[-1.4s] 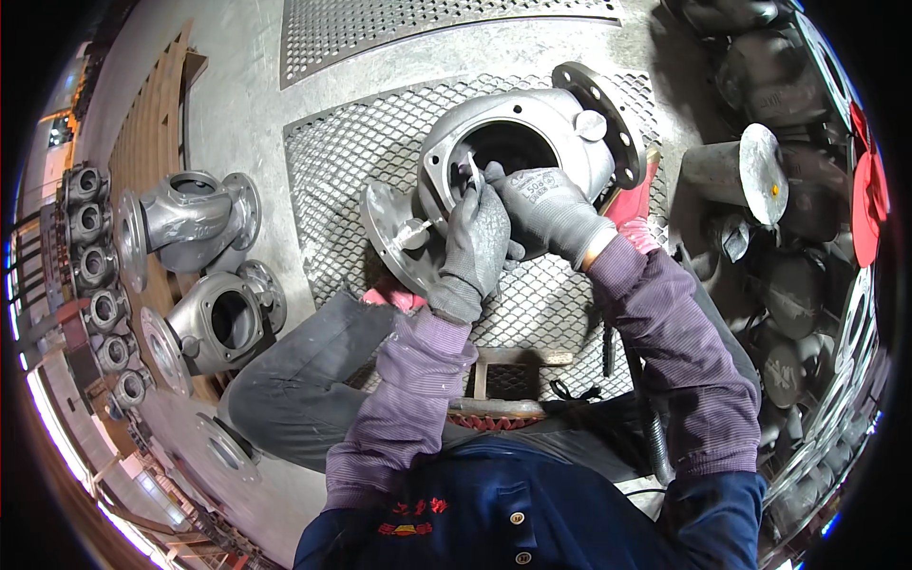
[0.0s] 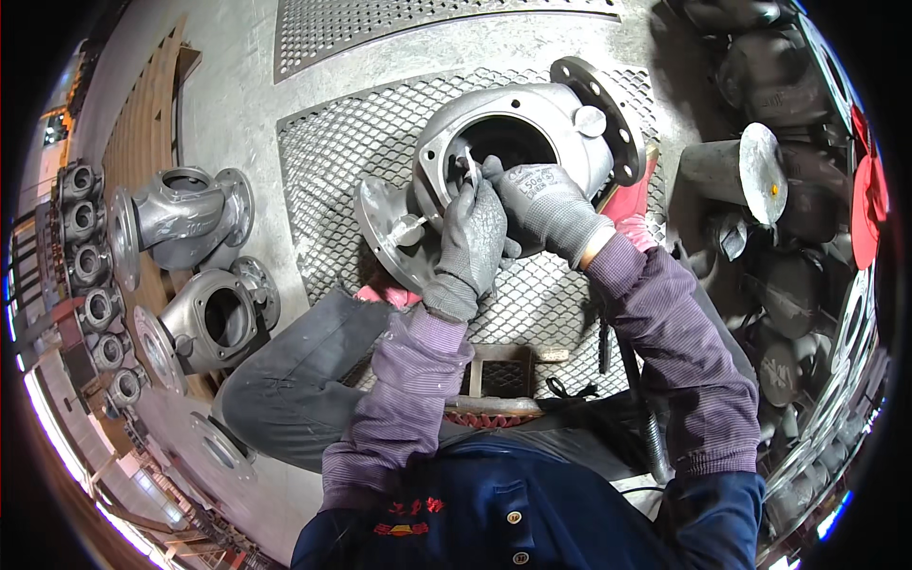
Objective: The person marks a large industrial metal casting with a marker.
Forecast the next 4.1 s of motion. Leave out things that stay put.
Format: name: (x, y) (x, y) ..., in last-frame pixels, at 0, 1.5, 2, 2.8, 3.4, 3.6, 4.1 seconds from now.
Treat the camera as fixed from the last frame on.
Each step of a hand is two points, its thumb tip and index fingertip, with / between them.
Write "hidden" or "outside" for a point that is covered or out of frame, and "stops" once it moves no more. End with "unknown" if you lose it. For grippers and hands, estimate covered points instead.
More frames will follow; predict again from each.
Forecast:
right hand: (503, 198)/(516, 198) (496, 187)/(508, 189) (501, 193)/(508, 188) (482, 185)/(507, 200) (495, 196)/(510, 201) stops

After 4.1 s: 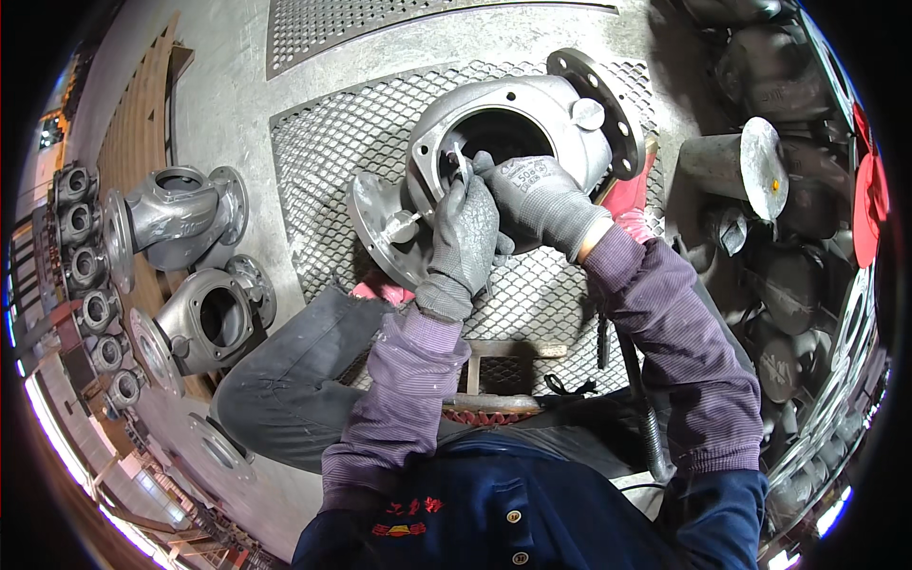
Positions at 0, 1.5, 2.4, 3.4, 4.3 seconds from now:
thin flat metal hand tool: (469, 194) (454, 220) (449, 235) (447, 251) (445, 249)
left hand: (462, 174)/(475, 165) (458, 175)/(467, 166) (471, 202)/(471, 165) (450, 204)/(450, 167) (445, 197)/(447, 163)
right hand: (493, 193)/(498, 186) (479, 194)/(479, 191) (488, 223)/(482, 201) (463, 175)/(476, 180) (462, 177)/(473, 176)

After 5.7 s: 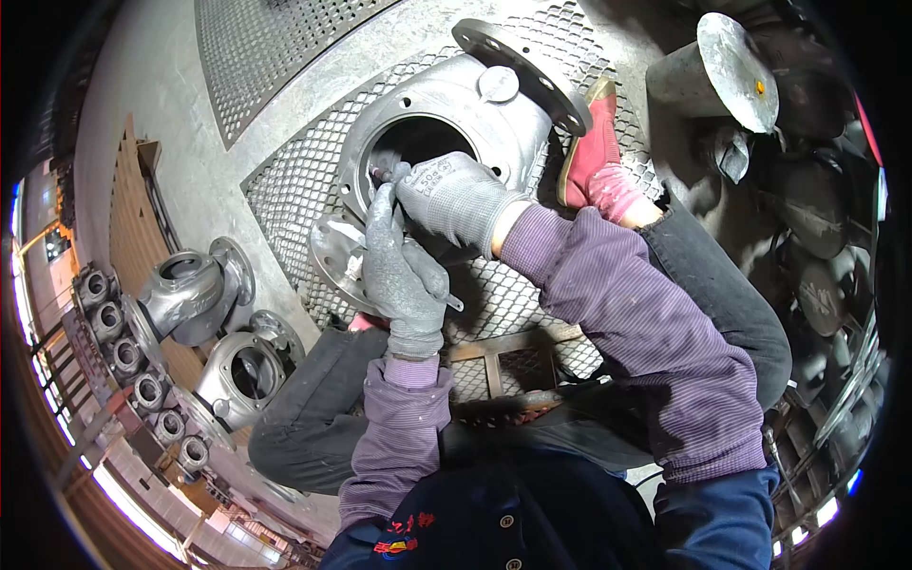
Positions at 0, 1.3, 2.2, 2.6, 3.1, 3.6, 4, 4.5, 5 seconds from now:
large flanged metal valve casting: (439, 142) (439, 142) (439, 142) (439, 142) (455, 150) (460, 150) (458, 151) (442, 163) (440, 164)
thin flat metal hand tool: (406, 271) (458, 402) (423, 371) (393, 286) (401, 249) (402, 237) (396, 237) (406, 243) (387, 258)
left hand: (388, 218)/(384, 182) (491, 423)/(524, 395) (445, 378)/(451, 336) (343, 327)/(342, 295) (378, 251)/(381, 230) (390, 256)/(395, 234) (390, 261)/(392, 236) (375, 264)/(370, 249) (374, 265)/(372, 242)
right hand: (404, 192)/(419, 185) (522, 429)/(489, 453) (458, 429)/(445, 372) (417, 311)/(401, 274) (432, 267)/(405, 245) (437, 263)/(410, 237) (424, 263)/(415, 246) (432, 267)/(427, 257) (390, 259)/(403, 279)

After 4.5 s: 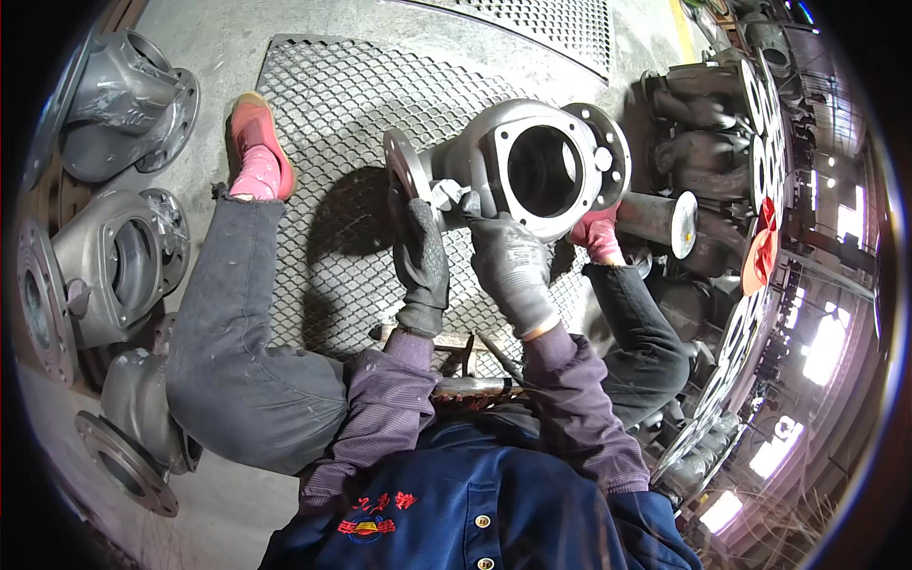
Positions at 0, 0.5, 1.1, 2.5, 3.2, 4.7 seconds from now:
thin flat metal hand tool: (462, 205) (471, 207) (468, 189) (470, 196) (461, 197) (564, 230)
left hand: (417, 206)/(391, 189) (419, 206)/(399, 185) (419, 208)/(398, 190) (412, 208)/(392, 189) (409, 212)/(394, 192) (437, 217)/(430, 167)
right hand: (481, 237)/(471, 226) (479, 210)/(467, 232) (483, 209)/(476, 209) (482, 238)/(481, 225) (471, 235)/(461, 217) (570, 264)/(567, 233)

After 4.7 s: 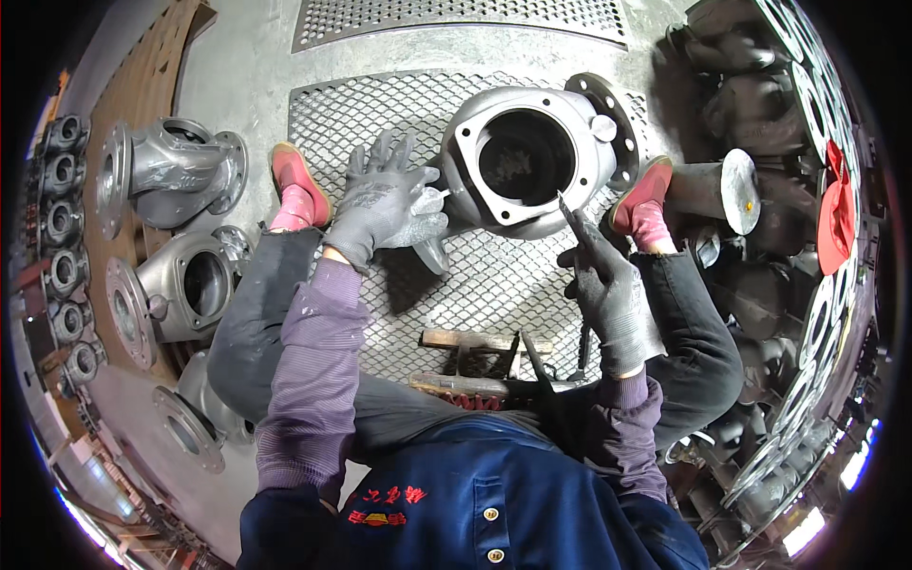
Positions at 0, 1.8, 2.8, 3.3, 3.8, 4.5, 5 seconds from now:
large flanged metal valve casting: (513, 164) (503, 222) (501, 203) (500, 204) (501, 204) (511, 203) (515, 175)
thin flat metal hand tool: (570, 217) (627, 240) (662, 210) (649, 240) (638, 231) (685, 231) (659, 177)
left hand: (439, 223)/(430, 177) (360, 203)/(365, 194) (371, 185)/(373, 185) (368, 183)/(375, 183) (371, 183)/(379, 185) (382, 185)/(390, 183) (413, 139)/(406, 123)
right hand: (582, 254)/(576, 220) (611, 240)/(607, 228) (654, 214)/(658, 206) (659, 275)/(659, 238) (661, 263)/(648, 232) (668, 247)/(669, 226) (614, 189)/(623, 168)

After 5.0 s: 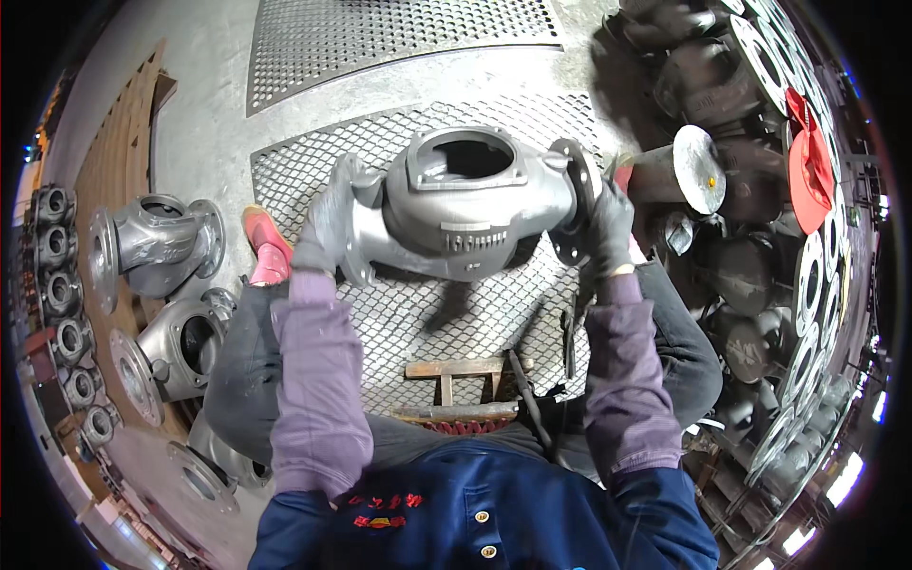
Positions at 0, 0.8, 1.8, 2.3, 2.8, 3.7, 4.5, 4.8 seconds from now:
large flanged metal valve casting: (463, 204) (452, 171) (469, 250) (469, 217) (465, 216) (300, 321) (297, 322) (298, 295)
thin flat metal hand tool: (611, 174) (596, 159) (611, 221) (616, 208) (621, 196) (336, 311) (311, 345) (253, 357)
left hand: (359, 188)/(354, 172) (315, 189)/(334, 187) (328, 221)/(353, 206) (348, 146)/(366, 161) (351, 165)/(368, 163) (285, 338)/(222, 308) (215, 296)/(219, 269) (172, 284)/(194, 266)
right hand: (567, 196)/(573, 172) (564, 182)/(574, 154) (596, 226)/(587, 219) (600, 210)/(592, 194) (597, 208)/(596, 193) (326, 358)/(308, 331) (318, 362)/(292, 324) (275, 376)/(248, 335)

